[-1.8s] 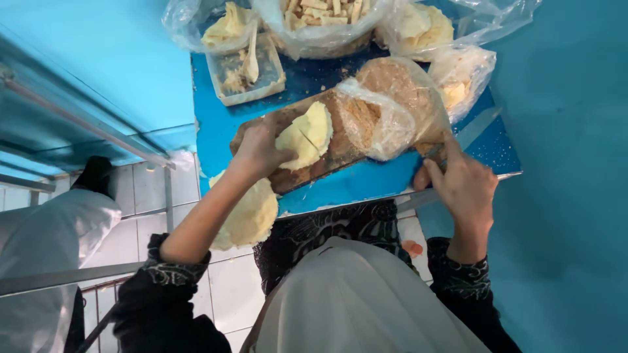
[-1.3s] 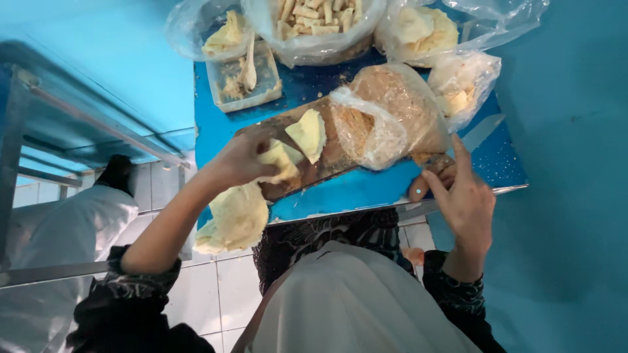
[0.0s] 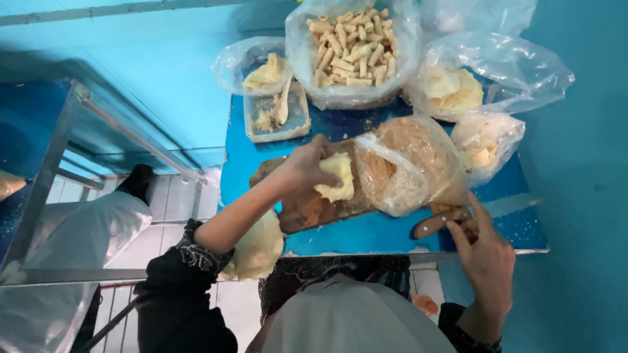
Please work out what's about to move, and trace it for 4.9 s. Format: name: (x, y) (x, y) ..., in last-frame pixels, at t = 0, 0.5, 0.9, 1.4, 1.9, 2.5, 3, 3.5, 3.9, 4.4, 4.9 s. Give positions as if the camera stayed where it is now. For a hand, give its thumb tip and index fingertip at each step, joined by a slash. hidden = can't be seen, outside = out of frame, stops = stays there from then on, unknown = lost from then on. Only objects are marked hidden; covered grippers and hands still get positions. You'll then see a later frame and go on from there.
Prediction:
cut yellow wrapper wedge: (336, 176) (338, 180) (289, 124) (276, 40) (270, 65) stops
torn yellow wrapper scrap: (221, 269) (221, 269) (221, 269) (221, 269) (221, 269) (229, 265) (237, 262) (245, 213) (237, 213) (255, 220) (238, 220)
round yellow wrapper stack: (257, 245) (257, 245) (257, 245) (257, 245) (257, 245) (262, 231) (261, 221) (297, 205) (298, 208) (348, 207) (312, 209)
left hand: (339, 186)/(328, 154) (336, 191)/(334, 154) (290, 122)/(285, 106) (293, 34)/(277, 45) (271, 61)/(262, 55) (235, 240)/(222, 222) (223, 296)/(215, 265) (214, 226)/(221, 222) (214, 223)/(216, 216) (232, 237)/(227, 224) (267, 262)/(223, 213)
right hand: (448, 224)/(471, 194) (444, 219)/(463, 191) (443, 218)/(463, 188) (441, 210)/(461, 181) (443, 220)/(467, 190) (326, 250)/(328, 219) (246, 242)/(238, 233) (263, 196)/(262, 188) (275, 208)/(269, 194) (328, 198)/(318, 186) (290, 219)/(284, 206)

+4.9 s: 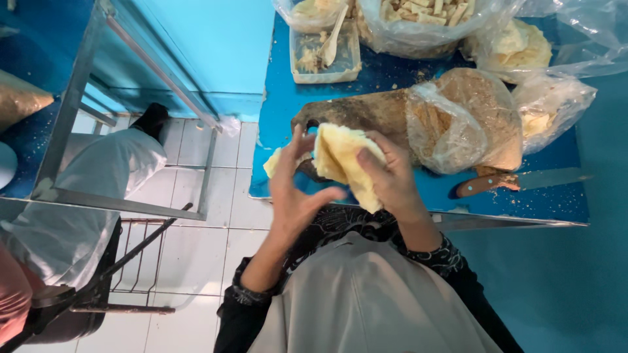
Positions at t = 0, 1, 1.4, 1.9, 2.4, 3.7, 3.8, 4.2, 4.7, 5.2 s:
round yellow wrapper stack: (348, 162) (365, 148) (365, 154) (368, 161) (384, 155) (394, 160) (398, 154) (378, 166) (357, 161) (357, 151)
left hand: (337, 192)/(298, 139) (336, 173)/(350, 168) (333, 175)/(348, 176) (345, 183)/(346, 181) (368, 196)/(368, 185) (373, 190)/(372, 183) (378, 193)/(379, 186) (351, 186)/(350, 150) (328, 169)/(336, 167) (333, 161)/(337, 152)
right hand: (360, 154)/(353, 142) (371, 176)/(372, 170) (363, 191)/(364, 185) (366, 178)/(366, 176) (370, 182)/(381, 169) (382, 178)/(388, 167) (380, 188)/(390, 166) (421, 167)/(419, 152) (390, 145)/(390, 137) (349, 188)/(357, 176)

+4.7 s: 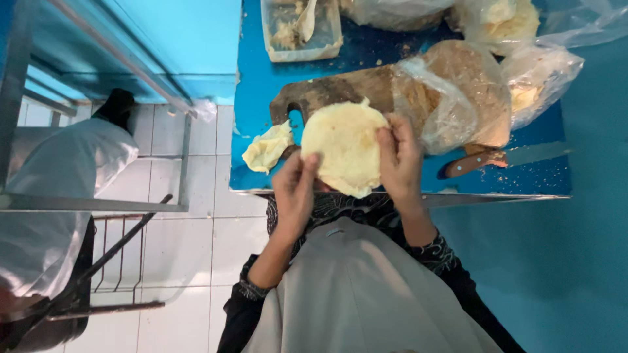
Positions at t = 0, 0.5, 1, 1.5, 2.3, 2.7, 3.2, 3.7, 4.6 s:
round yellow wrapper stack: (345, 147) (346, 138) (354, 135) (357, 133) (364, 142) (356, 146) (289, 148) (280, 146) (280, 146)
thin round yellow wrapper: hidden hidden hidden hidden hidden hidden (408, 151) (368, 175) (352, 139)
left hand: (315, 157)/(323, 155) (321, 149)/(323, 138) (344, 174)/(339, 144) (349, 176)/(345, 143) (331, 156)/(334, 153) (337, 162)/(338, 158) (259, 129)/(257, 118) (301, 152)/(287, 122) (345, 167)/(349, 163)
right hand: (381, 129)/(379, 120) (339, 177)/(348, 164) (347, 166)/(354, 148) (364, 146)/(357, 144) (403, 152)/(394, 141) (376, 154)/(375, 141) (442, 149)/(419, 133) (400, 170)/(366, 146) (358, 165)/(366, 156)

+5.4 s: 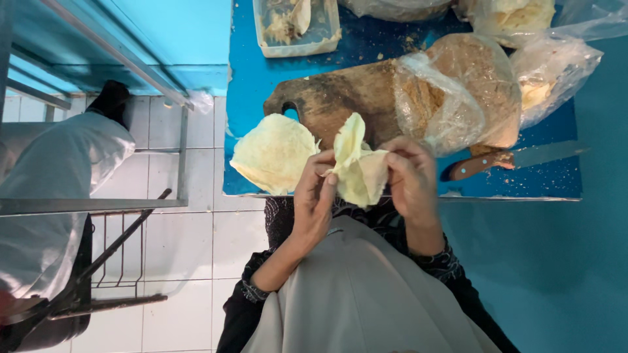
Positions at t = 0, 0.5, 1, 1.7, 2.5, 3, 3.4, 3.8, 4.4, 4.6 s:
thin round yellow wrapper: (372, 175) (361, 182) (412, 132) (343, 119) (336, 111) (349, 112) stops
thin round yellow wrapper: (350, 160) (343, 173) (234, 173) (229, 178) (264, 187) (288, 194) (307, 191) (332, 184) stops
left hand: (337, 173)/(341, 175) (337, 181)/(331, 168) (198, 179)/(203, 154) (199, 182)/(207, 164) (329, 187)/(330, 176) (281, 176)/(288, 169) (287, 184)/(303, 183) (325, 187)/(327, 178) (337, 189)/(337, 183) (336, 189)/(335, 183)
right hand: (390, 153)/(389, 145) (362, 161)/(362, 154) (438, 106)/(420, 96) (336, 156)/(331, 149) (347, 115)/(330, 101) (316, 175)/(307, 139) (314, 192)/(328, 172) (344, 187)/(350, 176) (354, 184)/(357, 176) (355, 176)/(353, 172)

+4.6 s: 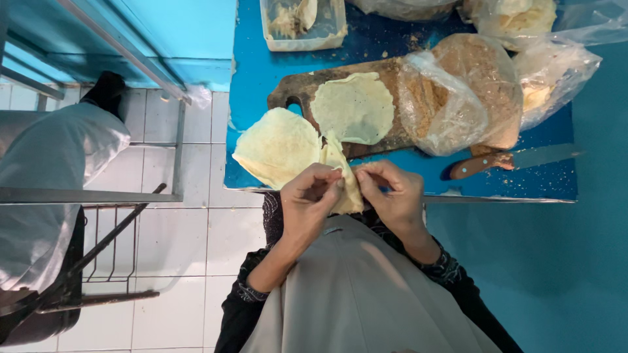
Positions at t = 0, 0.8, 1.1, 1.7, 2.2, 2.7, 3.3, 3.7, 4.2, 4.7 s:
thin round yellow wrapper: hidden hidden hidden hidden hidden (374, 175) (404, 44) (335, 102) stops
thin round yellow wrapper: (339, 175) (343, 173) (344, 175) (344, 178) (357, 186) (317, 193) (205, 197) (212, 192) (222, 191) (226, 191)
left hand: (340, 182)/(339, 177) (345, 180)/(345, 173) (351, 187)/(349, 184) (353, 184)/(344, 183) (353, 210)/(344, 206) (285, 195)/(289, 178) (172, 205)/(176, 184) (186, 194)/(190, 182) (198, 192)/(203, 177) (201, 194)/(205, 180)
right hand: (360, 170)/(358, 166) (367, 182)/(371, 177) (366, 186)/(369, 173) (375, 181)/(377, 179) (370, 186)/(359, 161) (401, 159)/(372, 154) (402, 65)/(405, 52) (350, 133)/(347, 123) (350, 143)/(348, 130) (354, 127)/(358, 123)

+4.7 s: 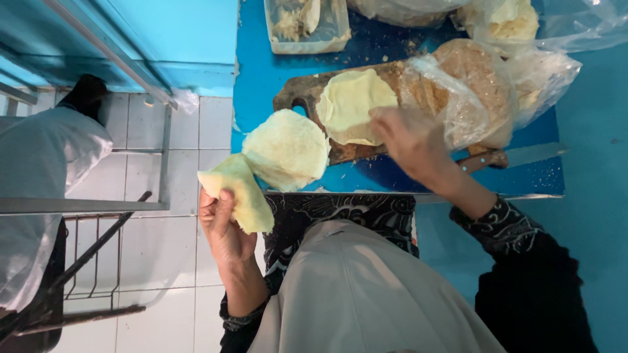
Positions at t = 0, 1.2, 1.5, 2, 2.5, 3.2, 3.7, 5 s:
thin round yellow wrapper: (238, 191) (358, 108) (356, 110) (368, 103) stops
thin round yellow wrapper: hidden hidden (302, 141) (368, 162) (370, 149) (362, 162) (358, 151) (375, 154)
left hand: (222, 193)/(223, 179) (330, 150)/(331, 131) (310, 128)/(313, 107) (340, 152)/(345, 157) (342, 135)/(350, 140) (363, 166)/(365, 162) (352, 154)/(356, 150) (303, 145)/(326, 138)
right hand: (374, 124)/(379, 120) (384, 81)/(382, 68) (374, 96)/(366, 74) (373, 153)/(375, 115) (370, 179)/(384, 164) (380, 166)/(380, 159) (387, 159)/(386, 152) (449, 128)/(426, 121)

